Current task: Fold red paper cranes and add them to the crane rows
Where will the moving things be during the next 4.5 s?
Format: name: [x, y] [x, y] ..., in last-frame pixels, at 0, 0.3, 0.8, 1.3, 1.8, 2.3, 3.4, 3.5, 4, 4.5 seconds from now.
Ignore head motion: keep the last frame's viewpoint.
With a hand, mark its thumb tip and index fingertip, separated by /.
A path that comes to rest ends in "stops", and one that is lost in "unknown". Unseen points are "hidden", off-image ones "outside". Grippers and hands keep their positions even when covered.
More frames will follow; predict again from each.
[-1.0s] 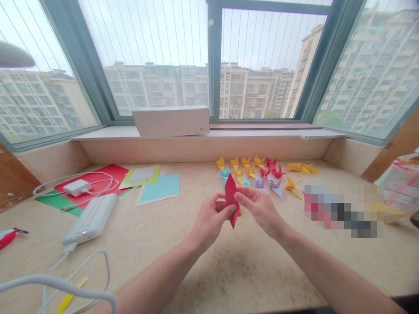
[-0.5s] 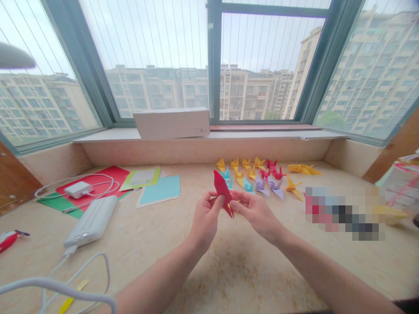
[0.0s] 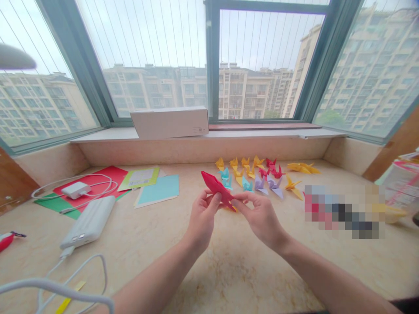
partly folded red paper crane: [219, 189] [218, 188] [214, 197] [219, 199] [222, 200] [228, 202] [233, 196] [234, 197] [234, 202] [227, 203]
left hand: [222, 193]/[222, 192] [221, 192]/[222, 187] [225, 197]/[226, 196] [230, 201]/[230, 198] [229, 199]/[228, 201] [230, 207]/[237, 195] [230, 199]/[232, 198] [231, 201]/[232, 198] [232, 201]/[232, 204] [224, 194]/[220, 183]
right hand: [232, 199]/[229, 198] [231, 201]/[226, 192] [234, 201]/[230, 199] [233, 202]/[231, 201] [233, 200]/[229, 203] [238, 194]/[231, 190] [237, 193]/[234, 187] [237, 194]/[234, 187] [231, 204]/[234, 188] [234, 205]/[228, 200]

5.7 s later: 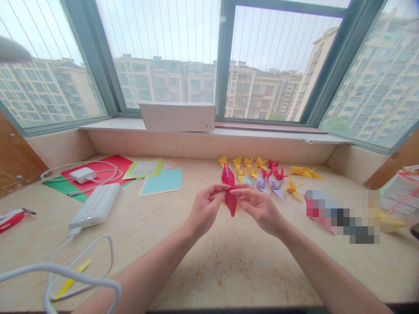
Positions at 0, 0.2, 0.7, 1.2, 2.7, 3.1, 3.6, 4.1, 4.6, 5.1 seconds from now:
partly folded red paper crane: [229, 189] [229, 192] [233, 191] [235, 190] [233, 198] [230, 197] [233, 199] [234, 199] [233, 198] [234, 196]
left hand: [228, 192]/[231, 190] [227, 192]/[231, 190] [236, 203]/[236, 187] [237, 204]/[238, 189] [234, 196]/[235, 200] [232, 195]/[233, 201] [234, 198]/[235, 206] [235, 198]/[235, 207] [235, 198]/[234, 206] [232, 201]/[232, 209]
right hand: [238, 201]/[231, 194] [237, 202]/[230, 196] [241, 197]/[234, 193] [240, 198]/[236, 194] [236, 199]/[238, 203] [237, 197]/[234, 197] stops

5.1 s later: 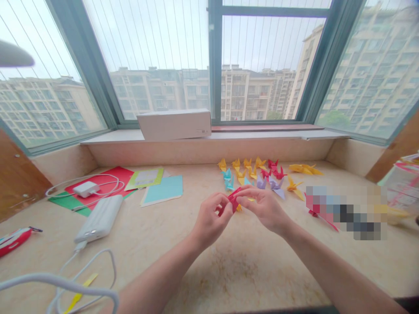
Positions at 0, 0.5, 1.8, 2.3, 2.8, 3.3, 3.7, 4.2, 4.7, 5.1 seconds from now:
partly folded red paper crane: [234, 200] [234, 210] [231, 211] [229, 210] [228, 209] [230, 209] [227, 205] [228, 205] [229, 206] [233, 204]
left hand: [232, 205]/[233, 213] [238, 207]/[234, 216] [241, 212]/[238, 220] [241, 211]/[242, 217] [240, 209]/[241, 215] [240, 211]/[241, 215] [238, 207]/[241, 210] [240, 208]/[241, 213] [240, 208]/[243, 212] [236, 209]/[239, 212]
right hand: [237, 200]/[233, 201] [235, 206]/[232, 205] [239, 210]/[237, 212] [239, 209]/[237, 211] [239, 206]/[239, 210] [240, 206]/[240, 210] [238, 205]/[233, 204] [238, 205]/[235, 205] [239, 204]/[238, 207] [240, 205]/[242, 210]

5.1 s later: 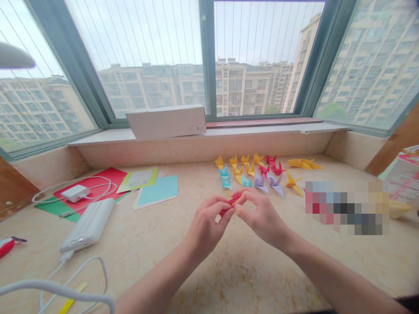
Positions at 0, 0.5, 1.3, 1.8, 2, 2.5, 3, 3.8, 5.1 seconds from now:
left hand: [232, 210]/[235, 213] [232, 206]/[238, 209] [233, 206]/[238, 211] [235, 207]/[234, 193] [236, 206]/[234, 202] [234, 203]/[233, 205] [228, 198]/[228, 205] [232, 202]/[235, 205] [231, 201]/[237, 201]
right hand: [236, 206]/[238, 212] [232, 205]/[227, 205] [233, 204]/[231, 207] [238, 194]/[236, 195] [239, 195]/[241, 192] [233, 199]/[237, 187] [229, 203]/[229, 204] [233, 202]/[228, 188] [234, 200]/[234, 197]

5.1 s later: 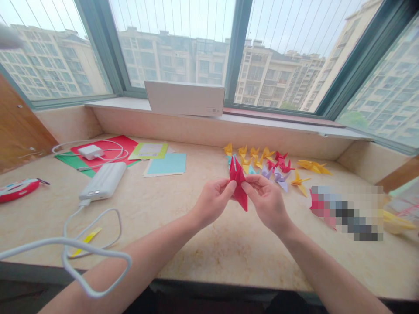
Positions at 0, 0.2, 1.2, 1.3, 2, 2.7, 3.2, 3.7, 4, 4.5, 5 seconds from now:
partly folded red paper crane: [238, 182] [239, 179] [243, 180] [242, 181] [240, 181] [241, 180] [242, 186] [241, 189] [242, 192] [245, 191] [245, 190]
left hand: [241, 183]/[246, 185] [238, 182]/[232, 165] [243, 189]/[241, 187] [243, 189]/[240, 188] [242, 188]/[240, 190] [241, 183]/[235, 173] [243, 187]/[244, 185] [243, 186]/[242, 189] [241, 185]/[243, 191] [247, 195]/[247, 189] [249, 194]/[245, 195]
right hand: [243, 183]/[242, 181] [245, 182]/[243, 179] [246, 185]/[244, 185] [246, 186]/[244, 186] [245, 185]/[241, 184] [245, 183]/[252, 172] [244, 183]/[242, 182] [246, 181]/[238, 180] [244, 182]/[239, 183] [250, 178]/[243, 183] [248, 179]/[243, 185]

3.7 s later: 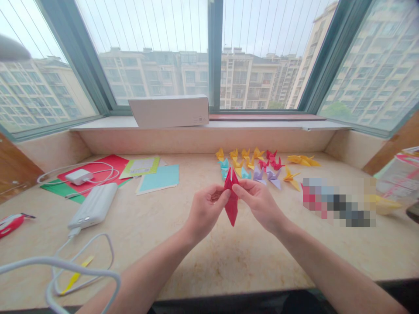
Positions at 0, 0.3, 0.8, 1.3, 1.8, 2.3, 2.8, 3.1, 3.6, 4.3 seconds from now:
left hand: [233, 192]/[233, 194] [231, 191]/[234, 196] [238, 200]/[238, 194] [239, 198]/[237, 200] [223, 183]/[230, 190] [233, 192]/[234, 192] [229, 188]/[233, 188] stops
right hand: [235, 187]/[228, 187] [233, 188]/[230, 189] [238, 183]/[233, 188] [237, 184]/[234, 190] [236, 199]/[224, 193] [233, 187]/[231, 179] [235, 194]/[227, 194] [239, 193]/[230, 193] [235, 189]/[233, 177] [235, 189]/[230, 187]

